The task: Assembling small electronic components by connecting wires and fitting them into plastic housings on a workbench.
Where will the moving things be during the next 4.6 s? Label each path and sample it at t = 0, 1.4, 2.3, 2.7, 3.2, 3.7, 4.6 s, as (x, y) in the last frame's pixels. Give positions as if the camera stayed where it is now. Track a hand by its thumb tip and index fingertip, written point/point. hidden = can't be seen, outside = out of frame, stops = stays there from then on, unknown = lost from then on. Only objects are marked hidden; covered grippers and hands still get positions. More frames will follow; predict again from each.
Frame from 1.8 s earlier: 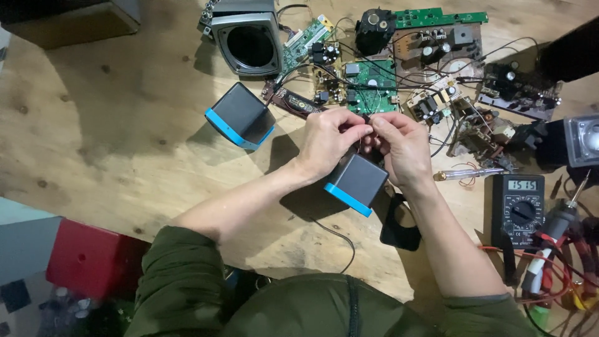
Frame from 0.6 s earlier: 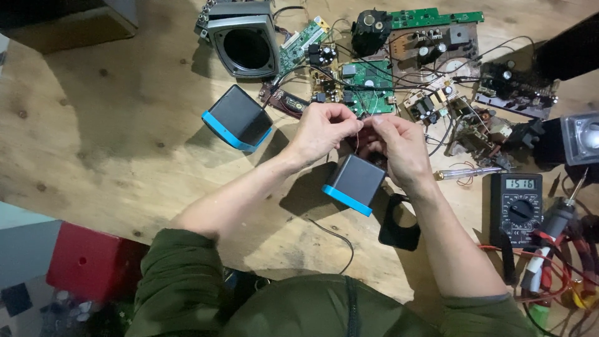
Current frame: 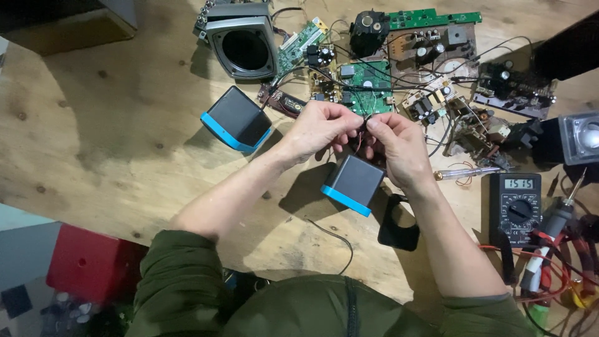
right hand: (368, 121)/(369, 126) (363, 126)/(365, 126) (359, 125)/(365, 125) (355, 127)/(360, 128) (362, 125)/(364, 128) (370, 119)/(371, 118) (373, 120)/(372, 119)

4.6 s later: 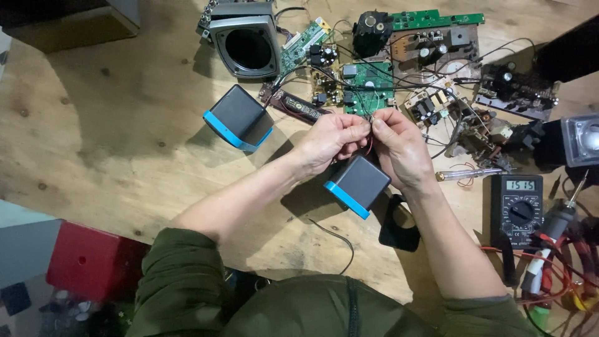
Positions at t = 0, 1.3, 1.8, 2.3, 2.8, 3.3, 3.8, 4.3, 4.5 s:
left hand: (370, 126)/(368, 132) (367, 138)/(363, 140) (374, 131)/(372, 124) (371, 130)/(370, 129) stops
right hand: (376, 121)/(374, 121) (373, 122)/(374, 124) (380, 116)/(379, 122) (402, 102)/(380, 121) (373, 122)/(373, 128) stops

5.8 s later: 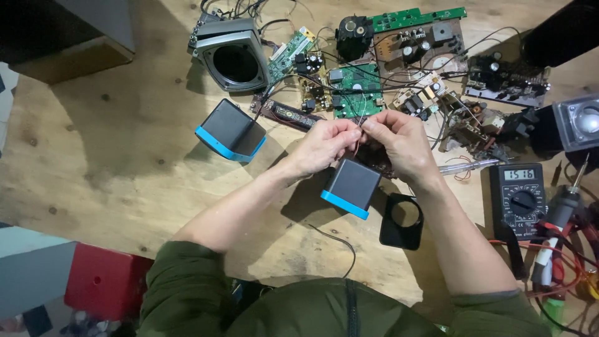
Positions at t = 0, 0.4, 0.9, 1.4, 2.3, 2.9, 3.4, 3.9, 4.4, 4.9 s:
left hand: (360, 131)/(359, 144) (360, 133)/(361, 132) (361, 136)/(361, 136) (359, 136)/(357, 137) (355, 138)/(354, 139) (348, 118)/(350, 130) (358, 131)/(361, 118) (362, 138)/(361, 128) (355, 135)/(358, 133) (359, 140)/(357, 135)
right hand: (360, 121)/(363, 127) (373, 113)/(367, 121) (362, 126)/(364, 126) (357, 127)/(361, 128) (356, 129)/(359, 131) (381, 117)/(380, 114) (373, 122)/(372, 113) (364, 127)/(361, 120) (369, 130)/(364, 128) (368, 130)/(359, 128)

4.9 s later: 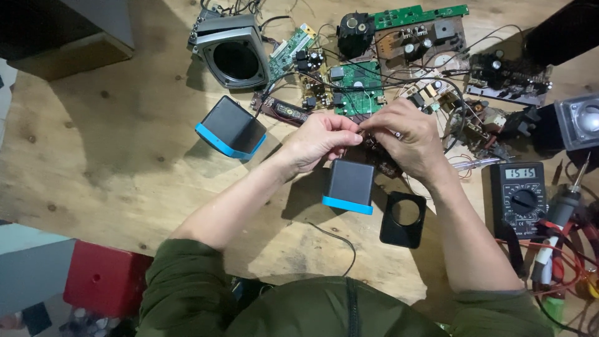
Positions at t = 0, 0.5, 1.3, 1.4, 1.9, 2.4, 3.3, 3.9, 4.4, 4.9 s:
left hand: (360, 139)/(359, 134) (360, 136)/(360, 127) (358, 131)/(359, 131) (357, 131)/(358, 130) (359, 127)/(359, 130) (358, 136)/(356, 136) (358, 131)/(355, 133) (356, 139)/(354, 139) (355, 125)/(356, 133) (355, 129)/(355, 129)

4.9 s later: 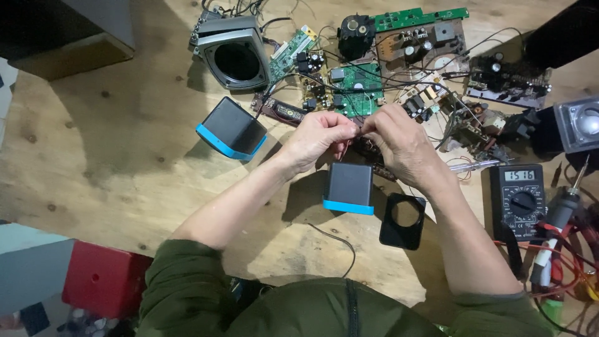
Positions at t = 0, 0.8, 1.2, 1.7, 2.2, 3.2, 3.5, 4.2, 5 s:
thin speaker wires: (359, 130) (362, 131) (365, 132) (363, 132) (368, 142) (360, 149) stops
roll of black electrical tape: hidden hidden hidden outside outside outside (461, 157) (438, 146) (420, 147)
left hand: (355, 131)/(355, 131) (358, 132)/(356, 131) (362, 133)/(359, 128) (358, 131)/(358, 131) (367, 127)/(366, 140) (360, 119)/(356, 127) (430, 154)/(436, 150) (423, 139)/(424, 137) (408, 125)/(407, 126)
right hand: (364, 132)/(365, 131) (370, 130)/(372, 130) (372, 131)/(377, 129) (374, 135)/(374, 128) outside outside (467, 142)/(469, 123) (436, 129)/(441, 117) (417, 138)/(419, 126)

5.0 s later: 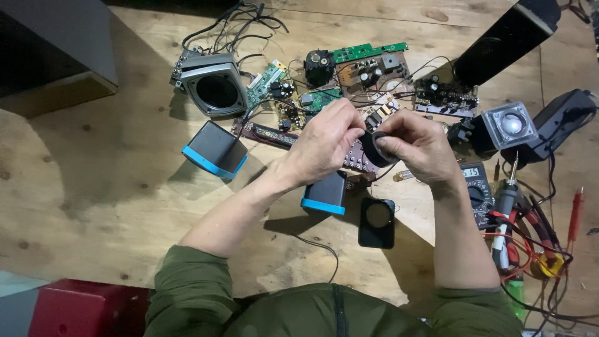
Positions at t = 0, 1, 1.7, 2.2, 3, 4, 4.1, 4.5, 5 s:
roll of black electrical tape: (377, 148) (375, 139) (369, 133) (364, 126) (369, 132) (381, 125) (382, 125) (380, 126) hidden
small dark-bladed snips: hidden hidden (537, 218) (547, 218) (499, 209) (369, 129) (369, 128) (366, 130) (366, 132)
left hand: (364, 129)/(363, 130) (351, 128)/(355, 128) (346, 121)/(350, 121) (337, 114)/(343, 114) (346, 125)/(345, 124) (348, 121)/(347, 121) stops
right hand: (375, 142)/(375, 132) (407, 127)/(406, 116) (541, 213)/(540, 208) (557, 219)/(562, 214) (490, 225)/(483, 226) (378, 139)/(371, 144) (378, 140)/(370, 146) (373, 140)/(368, 150) (371, 141)/(368, 156)

